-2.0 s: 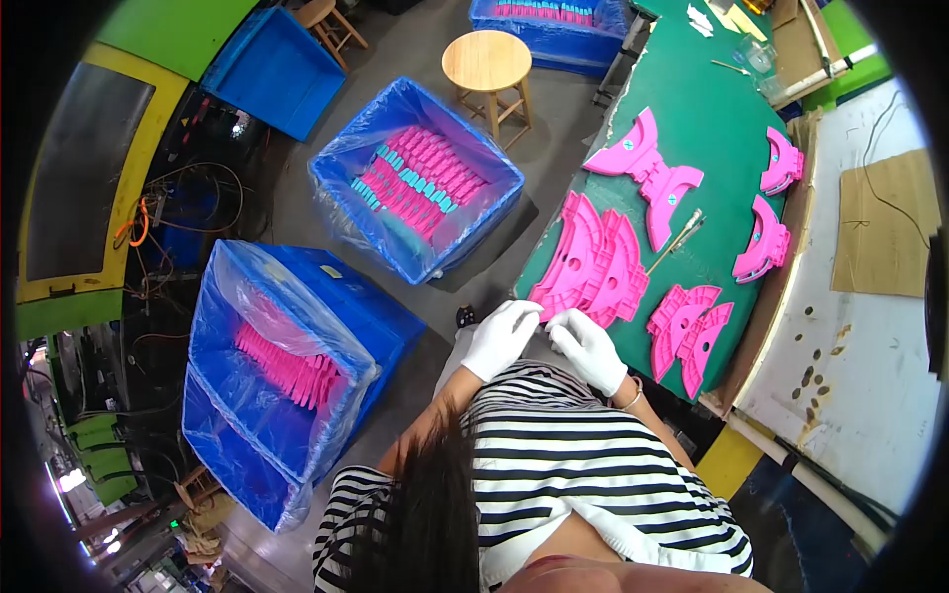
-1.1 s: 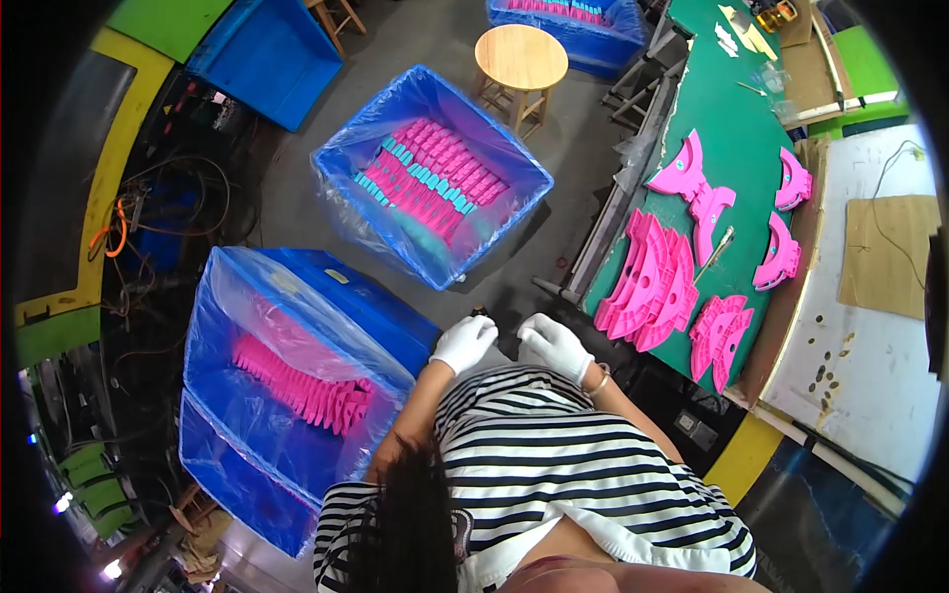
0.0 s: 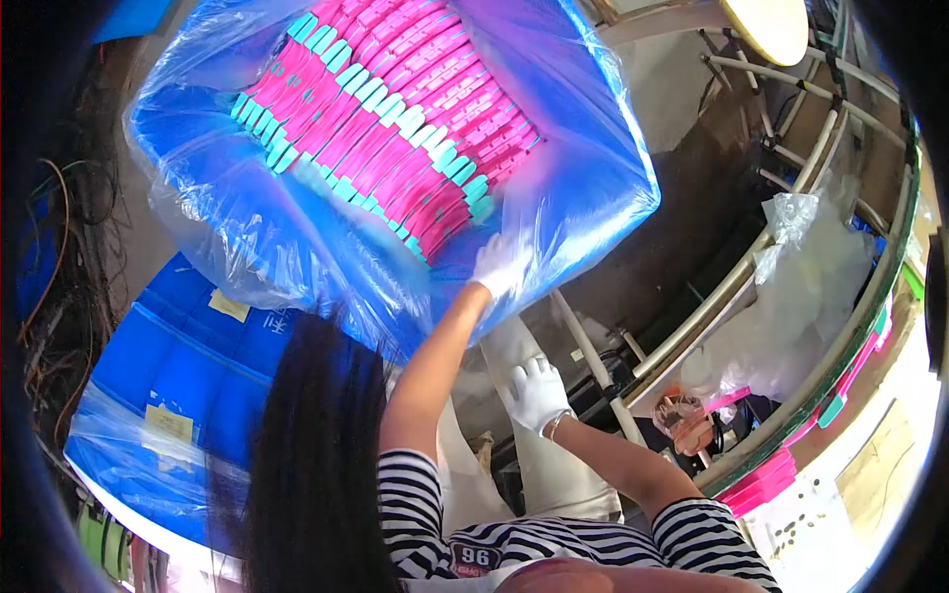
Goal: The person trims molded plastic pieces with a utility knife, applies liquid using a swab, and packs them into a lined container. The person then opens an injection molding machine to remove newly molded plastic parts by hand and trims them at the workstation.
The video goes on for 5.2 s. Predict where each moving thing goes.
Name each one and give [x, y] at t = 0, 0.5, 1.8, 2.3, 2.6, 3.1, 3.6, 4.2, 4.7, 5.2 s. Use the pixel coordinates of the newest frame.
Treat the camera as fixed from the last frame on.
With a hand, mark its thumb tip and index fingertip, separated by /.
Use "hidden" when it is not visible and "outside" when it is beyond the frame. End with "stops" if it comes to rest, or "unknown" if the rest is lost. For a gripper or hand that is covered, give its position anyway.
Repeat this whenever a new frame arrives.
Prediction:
left hand: [523, 249]/[519, 245] [485, 221]/[476, 212] [473, 176]/[458, 149] [454, 149]/[434, 119] [439, 144]/[418, 115] [424, 119]/[397, 94] [392, 88]/[366, 73] [368, 60]/[346, 49] [357, 43]/[337, 34] [420, 411]/[412, 395]
right hand: [507, 390]/[520, 378] [506, 382]/[516, 376] [503, 367]/[513, 364] [499, 366]/[509, 361] [498, 365]/[507, 362] [492, 365]/[503, 360] [489, 363]/[501, 358] [485, 358]/[498, 356] [490, 363]/[500, 357] [814, 519]/[816, 512]

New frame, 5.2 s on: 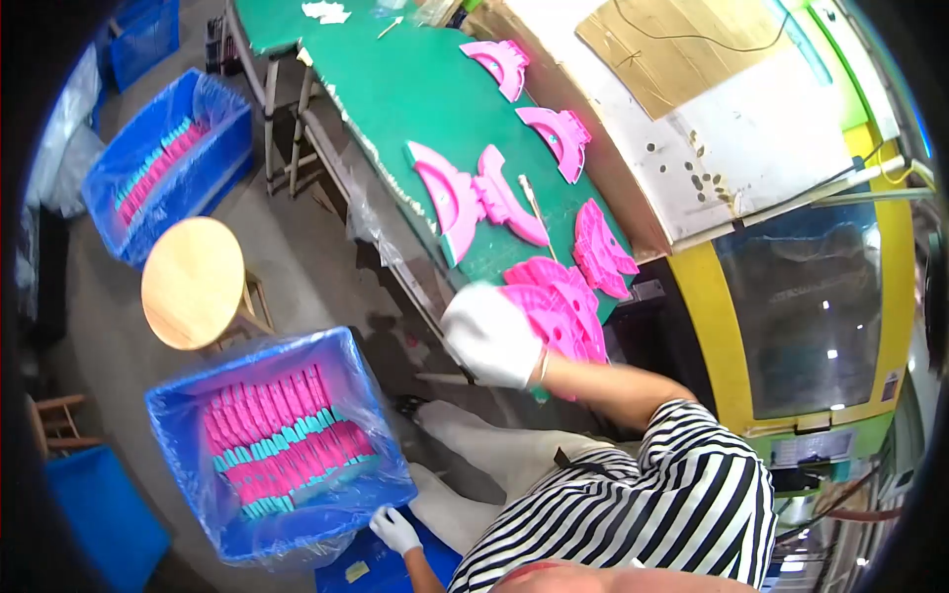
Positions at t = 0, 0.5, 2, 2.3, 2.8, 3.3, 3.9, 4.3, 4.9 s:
pair of pink and teal curved plastic parts: [560, 136] [564, 127] [244, 499] [237, 502] [219, 502] [227, 510] [229, 502] stops
left hand: [387, 510]/[382, 509] [419, 531]/[413, 532] [241, 496]/[241, 496] [235, 497]/[240, 499] [234, 484]/[228, 490] [234, 481]/[234, 486] [236, 484]/[233, 486] [233, 476]/[232, 479] [241, 477]/[240, 481]
right hand: [459, 334]/[461, 325] [557, 151]/[580, 148] [278, 477]/[268, 470] [252, 474]/[247, 475] [215, 492]/[215, 490] [222, 498]/[219, 500] [221, 490]/[216, 490] [225, 493]/[220, 495] [227, 499]/[227, 495]

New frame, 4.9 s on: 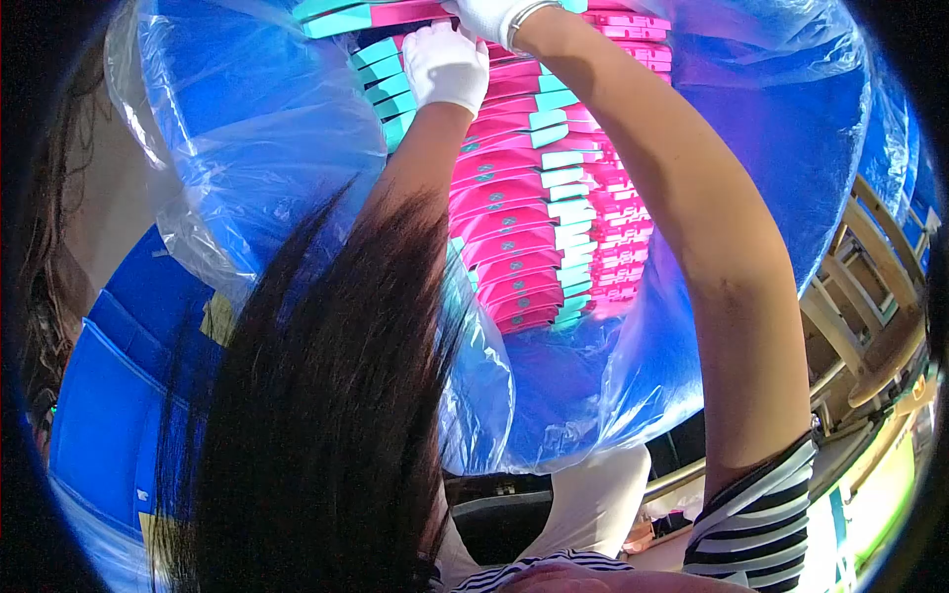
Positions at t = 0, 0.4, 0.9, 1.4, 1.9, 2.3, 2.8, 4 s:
pair of pink and teal curved plastic parts: [427, 10] [435, 11] [435, 11] [470, 10] outside hidden hidden hidden
left hand: [479, 44]/[461, 35] [479, 46]/[463, 38] [458, 59]/[455, 41] [451, 85]/[444, 38] [483, 309]/[450, 253] [540, 570]/[529, 553] [562, 592]/[549, 582] [733, 567]/[729, 555]
right hand: outside outside [442, 26]/[442, 7] [424, 44]/[417, 4] [567, 477]/[601, 454] outside outside [730, 585]/[726, 578]

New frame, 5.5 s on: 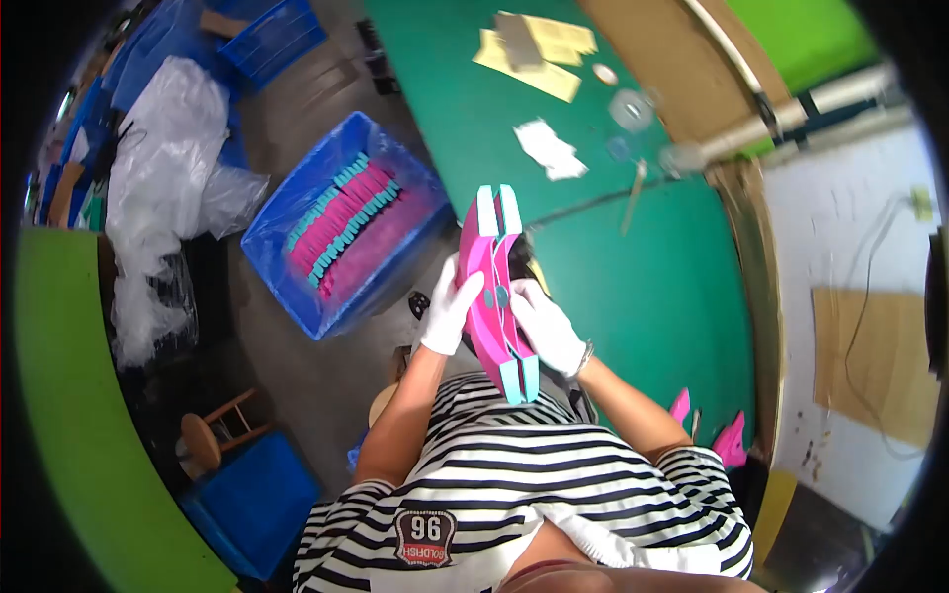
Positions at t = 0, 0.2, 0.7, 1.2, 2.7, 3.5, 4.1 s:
pair of pink and teal curved plastic parts: [495, 295] [437, 277] [389, 241] [379, 232] [435, 184] [417, 175] [417, 177]
left hand: [480, 277]/[474, 251] [373, 252]/[370, 230] [322, 199]/[310, 192] [337, 193]/[331, 190] [381, 168]/[385, 166] [383, 172]/[386, 173] [381, 175]/[384, 176]
right hand: [511, 300]/[508, 288] [396, 259]/[399, 245] [330, 203]/[335, 196] [337, 198]/[343, 196] [385, 167]/[393, 164] stops

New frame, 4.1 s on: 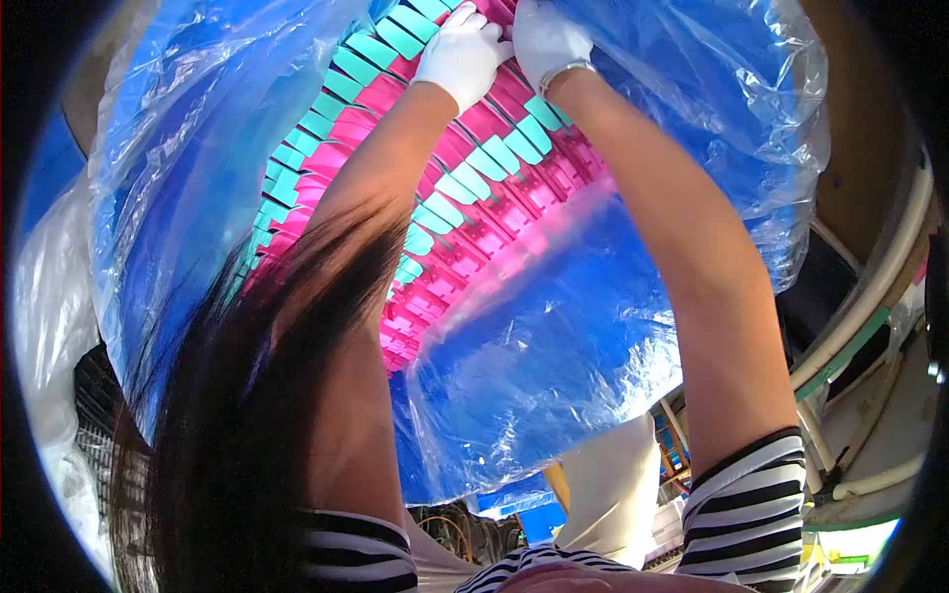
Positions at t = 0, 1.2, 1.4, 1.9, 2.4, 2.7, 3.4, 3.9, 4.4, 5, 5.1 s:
pink curved plastic part with teal ribs: hidden [771, 479] [771, 479] [771, 479] [771, 479] [771, 479] [771, 478] [772, 481] [773, 488] [789, 501] [788, 521]
left hand: [496, 54]/[498, 51] outside outside [761, 558]/[764, 548] [764, 543]/[764, 538] [752, 523]/[759, 518] [747, 505]/[754, 495] [751, 503]/[755, 494] [765, 501]/[773, 499] [777, 510]/[784, 510] [778, 528]/[783, 526]
right hand: [517, 24]/[533, 18] outside/[672, 588] [707, 571]/[715, 557] [657, 546]/[653, 537] [673, 525]/[664, 519] [654, 532]/[645, 531] [651, 533]/[648, 536] [652, 516]/[646, 514] [747, 505]/[746, 503] [774, 484]/[775, 478] [776, 478]/[778, 471]

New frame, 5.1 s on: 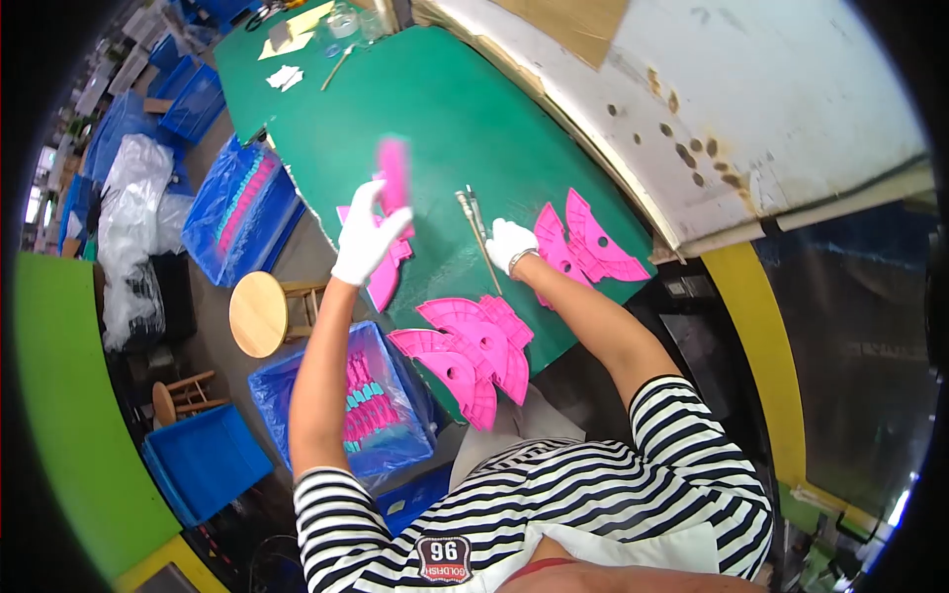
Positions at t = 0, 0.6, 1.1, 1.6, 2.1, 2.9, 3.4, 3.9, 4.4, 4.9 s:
pink curved plastic part with teal ribs: [393, 181] [366, 334] [369, 360] [418, 410] [469, 443] [491, 452] [490, 442] [477, 439] [476, 431] [427, 399]
thin dark utility knife: [476, 212] [480, 200] [488, 198] [466, 233] [530, 350] [549, 353] [504, 325] [497, 284] [497, 268] [534, 224]
left hand: [396, 216]/[392, 196] [298, 339]/[330, 312] [297, 369]/[332, 337] [338, 382]/[384, 361] [398, 409]/[450, 388] [430, 424]/[475, 397] [438, 415]/[484, 394] [423, 414]/[470, 390] [421, 407]/[466, 384] [325, 386]/[379, 370]
right hand: [490, 239]/[498, 235] [476, 217]/[494, 212] [478, 217]/[496, 214] [474, 249]/[458, 249] [562, 348]/[568, 330] [585, 351]/[599, 340] [526, 365]/[538, 310] [519, 365]/[512, 329] [517, 351]/[510, 314] [541, 261]/[534, 267]

